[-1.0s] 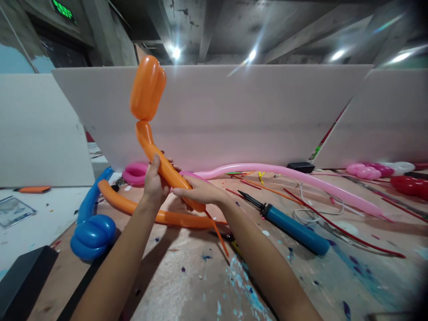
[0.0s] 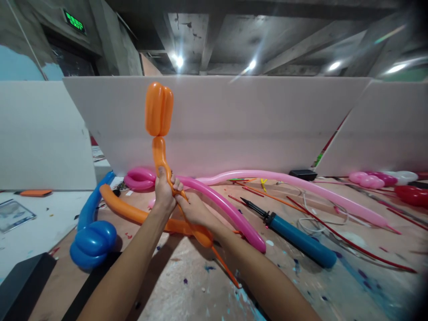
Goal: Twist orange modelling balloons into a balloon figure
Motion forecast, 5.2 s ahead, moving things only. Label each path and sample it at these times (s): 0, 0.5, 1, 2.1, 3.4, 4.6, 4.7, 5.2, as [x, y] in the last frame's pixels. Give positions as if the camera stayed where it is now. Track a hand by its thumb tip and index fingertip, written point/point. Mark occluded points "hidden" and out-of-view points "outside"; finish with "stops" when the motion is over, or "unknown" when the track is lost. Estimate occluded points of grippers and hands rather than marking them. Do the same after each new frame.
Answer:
twisted orange balloon figure: [160, 156] [175, 159] [171, 164] [178, 168] [184, 179] [200, 183] [202, 183] [207, 183]
left hand: [161, 163]/[171, 173] [173, 166]/[182, 172] [180, 170]/[180, 168] [197, 196]/[198, 185] [204, 185]/[201, 191] [186, 180]/[181, 172] [189, 185]/[186, 174] [187, 186]/[194, 180]

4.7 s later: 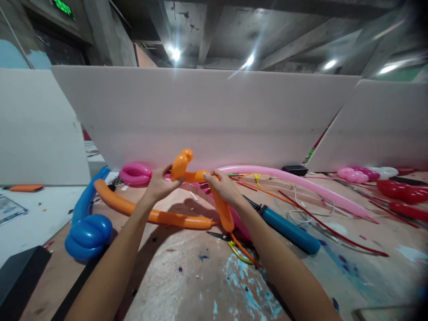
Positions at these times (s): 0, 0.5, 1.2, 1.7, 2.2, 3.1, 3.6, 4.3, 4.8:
twisted orange balloon figure: [197, 177] [202, 176] [207, 179] [207, 183] [203, 190] [192, 195] [194, 185] [194, 188] [194, 193]
left hand: [184, 179]/[181, 168] [182, 180]/[188, 175] [186, 181]/[191, 173] [188, 187]/[194, 174] [188, 190]/[198, 168] [190, 191]/[199, 186] [188, 189]/[196, 170] [186, 196]/[189, 173] [182, 194]/[190, 183]
right hand: [203, 174]/[207, 181] [208, 173]/[214, 178] [213, 168]/[203, 174] [210, 172]/[198, 178] [202, 182]/[197, 186] [203, 195]/[200, 186] [202, 189]/[202, 183] [206, 196]/[206, 189] [207, 197]/[197, 184]

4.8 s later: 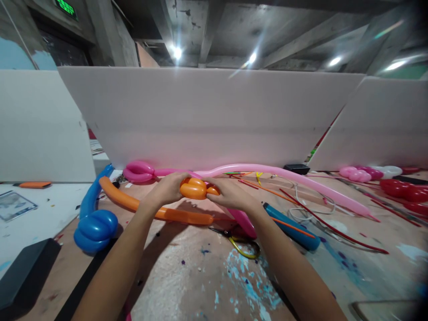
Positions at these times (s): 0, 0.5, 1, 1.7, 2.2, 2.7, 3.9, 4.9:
twisted orange balloon figure: [197, 189] [202, 183] [204, 177] [196, 178] [204, 177] [210, 178] [187, 173] [193, 194]
left hand: [185, 190]/[193, 180] [184, 176]/[178, 164] [186, 169]/[181, 160] [188, 168]/[188, 165] [194, 169]/[194, 162] [198, 176]/[201, 171] [181, 166]/[183, 162] [183, 196]/[194, 188]
right hand: [210, 194]/[200, 181] [211, 187]/[202, 179] [211, 182]/[202, 173] [201, 189]/[195, 186] [208, 170]/[199, 182] [217, 166]/[208, 161] [198, 182]/[198, 165] unknown

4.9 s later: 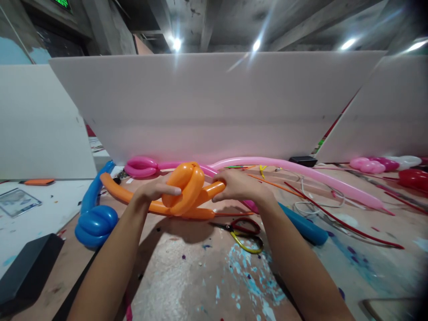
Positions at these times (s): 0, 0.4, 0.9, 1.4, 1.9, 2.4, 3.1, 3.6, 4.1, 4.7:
twisted orange balloon figure: [191, 189] [196, 192] [198, 179] [208, 160] [212, 197] [210, 206] [211, 201] [197, 192] [202, 186] [208, 179]
left hand: [180, 191]/[192, 183] [187, 209]/[202, 193] [189, 198]/[199, 174] [185, 174]/[183, 160] [204, 177]/[205, 170] [217, 190]/[216, 201] [215, 188]/[213, 199] [206, 184]/[207, 181] unknown

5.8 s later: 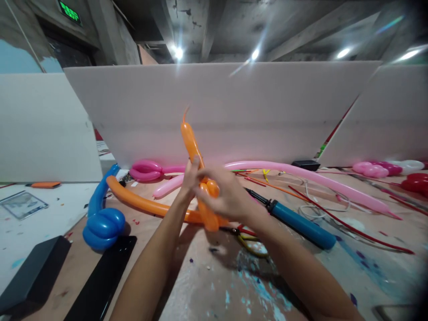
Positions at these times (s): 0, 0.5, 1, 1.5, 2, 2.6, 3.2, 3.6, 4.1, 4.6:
twisted orange balloon figure: [203, 183] [215, 198] [188, 189] [180, 192] [187, 198] [192, 199] [191, 206] [200, 189] [207, 184] [204, 176]
left hand: [199, 156]/[205, 159] [232, 179]/[230, 173] [220, 177]/[213, 164] [220, 178]/[214, 167] [216, 178]/[216, 186] [216, 170]/[216, 174] [220, 176]/[223, 177] [170, 147]/[174, 152] [162, 148]/[144, 154] [196, 154]/[180, 153]
right hand: [193, 196]/[194, 184] [241, 142]/[232, 144] [223, 155]/[229, 166] [220, 160]/[226, 163] [215, 176]/[220, 172] [214, 171]/[212, 168] [224, 180]/[212, 169] [201, 207]/[189, 176] [228, 182]/[208, 175] [227, 161]/[209, 174]

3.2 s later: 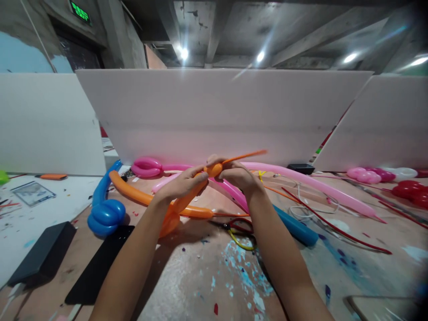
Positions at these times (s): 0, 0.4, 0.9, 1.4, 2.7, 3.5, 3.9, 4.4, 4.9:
twisted orange balloon figure: [184, 198] [193, 184] [199, 180] [197, 173] [204, 166] [213, 162] [213, 162] [205, 167] [211, 163]
left hand: [211, 173]/[215, 175] [167, 146]/[171, 151] [161, 147]/[146, 151] [190, 153]/[177, 152] [179, 164]/[185, 144] [191, 162]/[193, 165] [188, 158]/[188, 163] [190, 160]/[193, 160] [189, 161]/[189, 160]
right hand: [215, 177]/[204, 166] [193, 200]/[185, 173] [218, 179]/[202, 172] [219, 160]/[203, 172] [216, 166]/[214, 154] [231, 155]/[228, 153] [230, 155]/[226, 152] [219, 165]/[216, 153] [229, 157]/[225, 149]

